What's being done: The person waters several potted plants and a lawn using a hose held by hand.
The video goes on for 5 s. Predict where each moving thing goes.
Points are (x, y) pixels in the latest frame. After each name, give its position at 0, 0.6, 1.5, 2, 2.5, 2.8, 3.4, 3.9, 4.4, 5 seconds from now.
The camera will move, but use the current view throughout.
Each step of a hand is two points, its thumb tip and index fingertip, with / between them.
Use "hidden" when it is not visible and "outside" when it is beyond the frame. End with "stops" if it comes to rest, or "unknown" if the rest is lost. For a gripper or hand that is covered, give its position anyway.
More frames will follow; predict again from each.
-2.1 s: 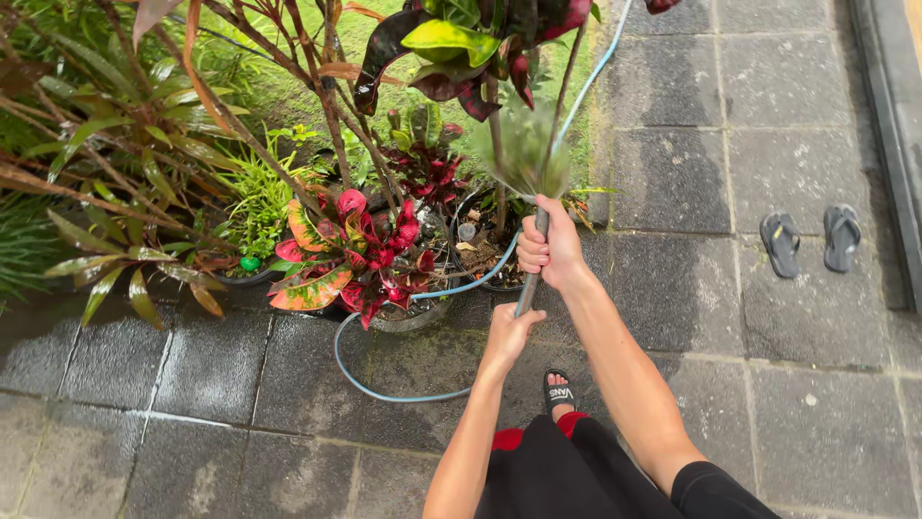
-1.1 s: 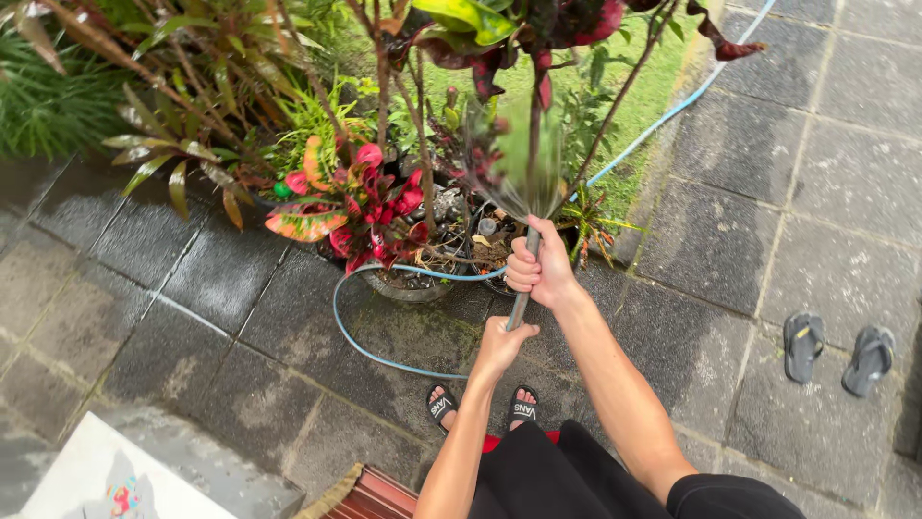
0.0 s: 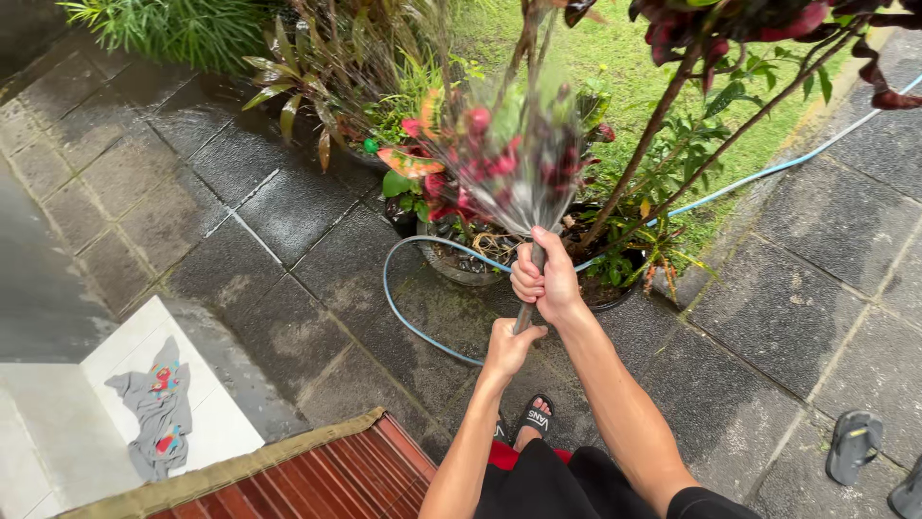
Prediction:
blue and grey garden hose: (524, 314) (484, 306) (527, 314) (564, 315) (653, 316) (720, 317) (738, 322) (731, 325) (730, 327) (643, 339)
left hand: (543, 329)/(522, 344) (507, 316)/(493, 332) (548, 326)/(525, 336) (579, 331)/(555, 340) (659, 330)/(635, 339) (720, 331)/(691, 341) (733, 332)/(709, 347) (726, 330)/(703, 347) (726, 330)/(695, 346) (647, 345)/(640, 361)
right hand: (540, 226)/(542, 273) (484, 223)/(489, 269) (565, 234)/(551, 281) (611, 238)/(594, 285) (729, 235)/(704, 285) (826, 232)/(787, 285) (848, 236)/(813, 292) (836, 244)/(802, 297) (857, 246)/(811, 296) (677, 251)/(676, 299)

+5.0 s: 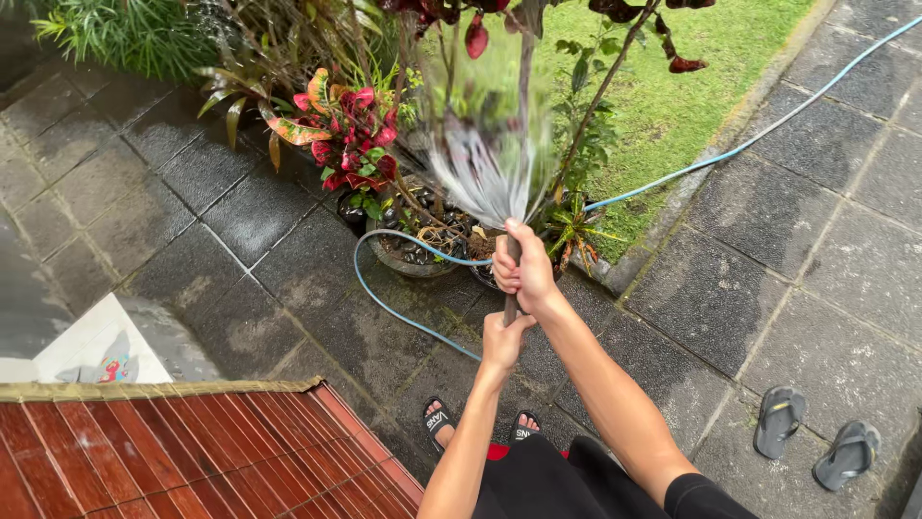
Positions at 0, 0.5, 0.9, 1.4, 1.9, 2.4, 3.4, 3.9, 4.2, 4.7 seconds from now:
blue and grey garden hose: (510, 307) (485, 306) (475, 304) (447, 322) (436, 335) (424, 344) (452, 363) (493, 367) (530, 367) (590, 384)
left hand: (530, 317)/(523, 332) (507, 314)/(497, 332) (500, 305)/(489, 325) (471, 326)/(465, 341) (464, 342)/(456, 361) (453, 346)/(450, 360) (469, 385)/(459, 399) (506, 389)/(495, 400) (544, 387)/(529, 400) (600, 397)/(580, 412)
right hand: (514, 220)/(518, 264) (480, 218)/(486, 263) (477, 222)/(478, 268) (435, 239)/(443, 283) (408, 253)/(422, 293) (408, 267)/(417, 311) (455, 279)/(463, 315) (513, 283)/(514, 319) (553, 279)/(553, 322) (628, 297)/(621, 346)

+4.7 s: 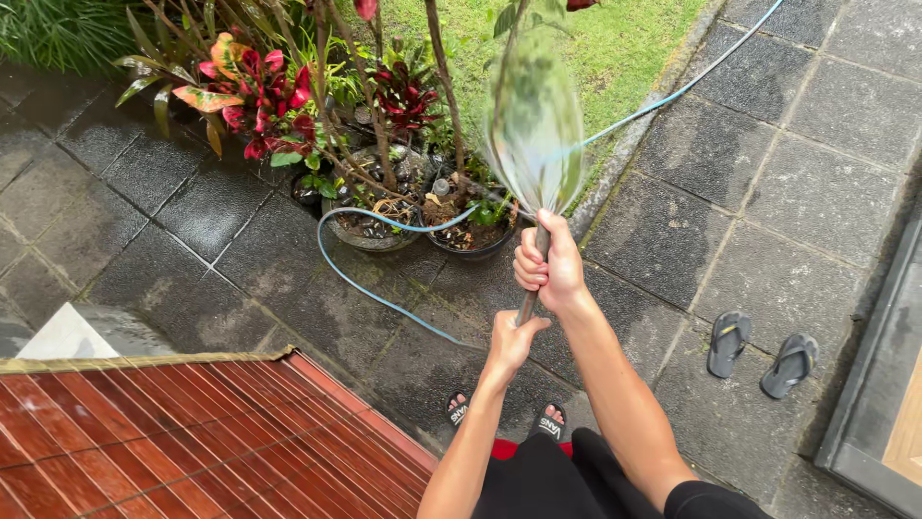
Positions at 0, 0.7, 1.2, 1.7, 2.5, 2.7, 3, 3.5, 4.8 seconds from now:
blue and grey garden hose: (527, 304) (595, 295) (608, 289) (602, 251) (577, 145) (566, 133) (553, 130) (550, 141) (679, 139)
left hand: (544, 321)/(526, 337) (608, 308)/(589, 324) (621, 302)/(604, 318) (614, 265)/(601, 282) (592, 165)/(581, 184) (585, 153)/(573, 173) (571, 157)/(566, 169) (568, 170)/(555, 183) (682, 167)/(669, 183)
right hand: (547, 209)/(545, 257) (620, 198)/(618, 249) (636, 194)/(633, 245) (635, 155)/(631, 206) (599, 44)/(597, 96) (583, 32)/(580, 84) (564, 26)/(564, 75) (557, 37)/(561, 82) (709, 20)/(711, 72)

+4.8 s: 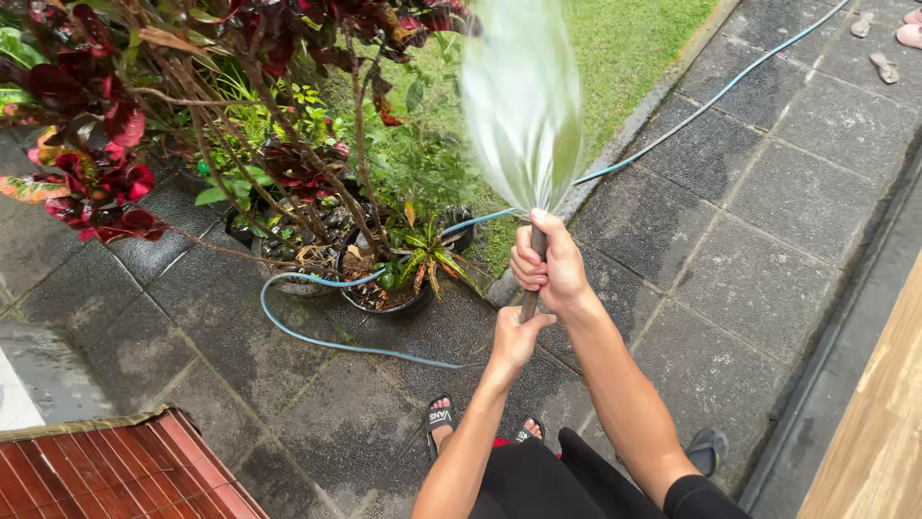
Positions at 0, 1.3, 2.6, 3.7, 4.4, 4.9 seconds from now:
blue and grey garden hose: (529, 304) (545, 299) (548, 172) (589, 160) (563, 174) (514, 139)
left hand: (551, 317)/(534, 334) (559, 323)/(549, 337) (562, 201)/(545, 213) (594, 185)/(587, 202) (570, 197)/(568, 212) (525, 166)/(523, 180)
right hand: (541, 210)/(543, 259) (553, 205)/(563, 245) (564, 73)/(565, 118) (592, 57)/(604, 101) (548, 80)/(568, 119) (492, 46)/(514, 83)

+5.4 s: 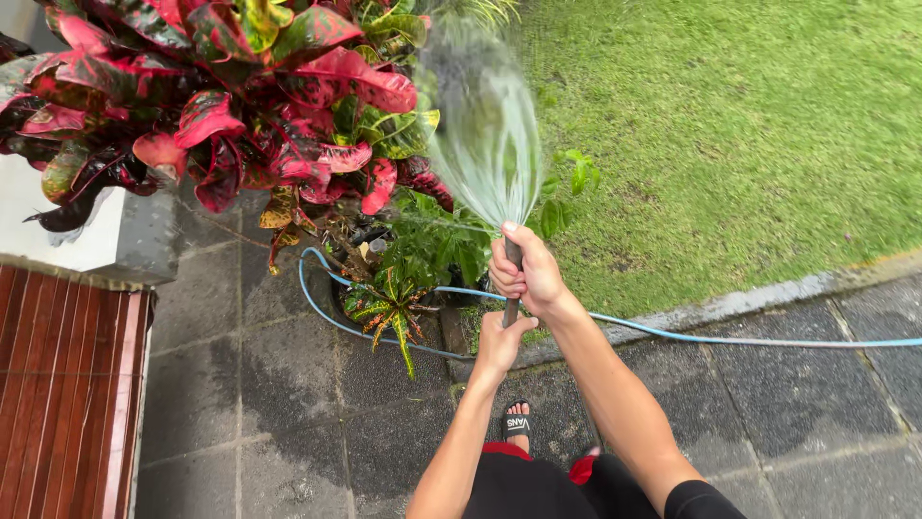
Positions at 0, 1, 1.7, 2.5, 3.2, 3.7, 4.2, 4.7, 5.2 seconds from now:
blue and grey garden hose: (511, 310) (559, 350) (579, 411) (527, 443) (538, 432) (572, 437) (652, 432) (695, 454) (673, 464)
left hand: (533, 319)/(523, 333) (575, 352)/(568, 374) (593, 401)/(587, 424) (547, 464)/(542, 482) (558, 448)/(551, 466) (591, 445)/(586, 468) (664, 435)/(660, 460) (700, 445)/(698, 475) (685, 456)/(683, 485)
right hand: (512, 221)/(520, 269) (545, 263)/(565, 308) (562, 323)/(585, 369) (509, 354)/(526, 385) (522, 338)/(540, 375) (553, 343)/(574, 381) (631, 339)/(658, 382) (684, 361)/(712, 410) (650, 372)/(678, 418)

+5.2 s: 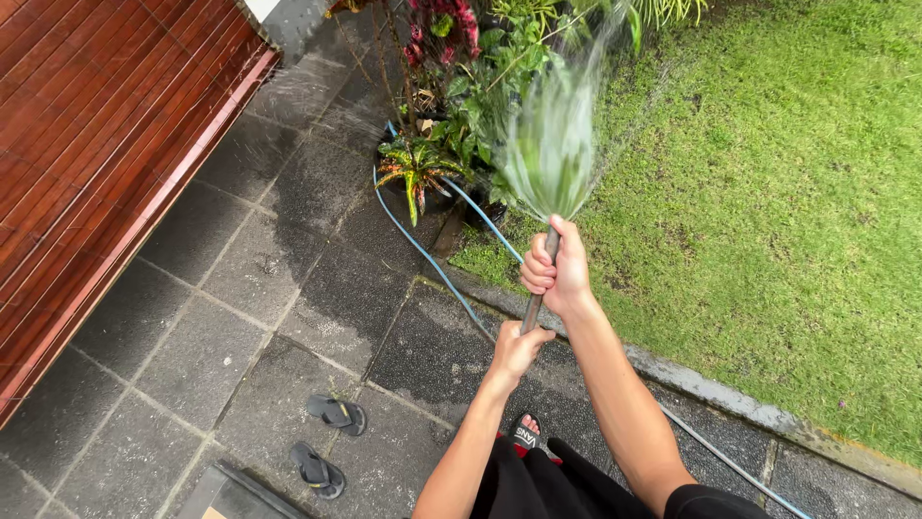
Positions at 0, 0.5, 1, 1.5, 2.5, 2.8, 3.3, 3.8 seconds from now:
blue and grey garden hose: (533, 311) (496, 317) (476, 333) (492, 327) (484, 335) (498, 332) (554, 323) (634, 322)
left hand: (551, 333)/(533, 347) (512, 343)/(496, 349) (487, 359)/(471, 364) (504, 352)/(488, 363) (495, 360)/(476, 368) (510, 357)/(490, 365) (565, 345)/(545, 352) (643, 342)/(620, 350)
right hand: (557, 216)/(554, 262) (513, 233)/(515, 267) (494, 258)/(496, 286) (515, 243)/(516, 280) (513, 252)/(509, 291) (535, 249)/(527, 290) (592, 241)/(581, 285) (674, 237)/(662, 282)

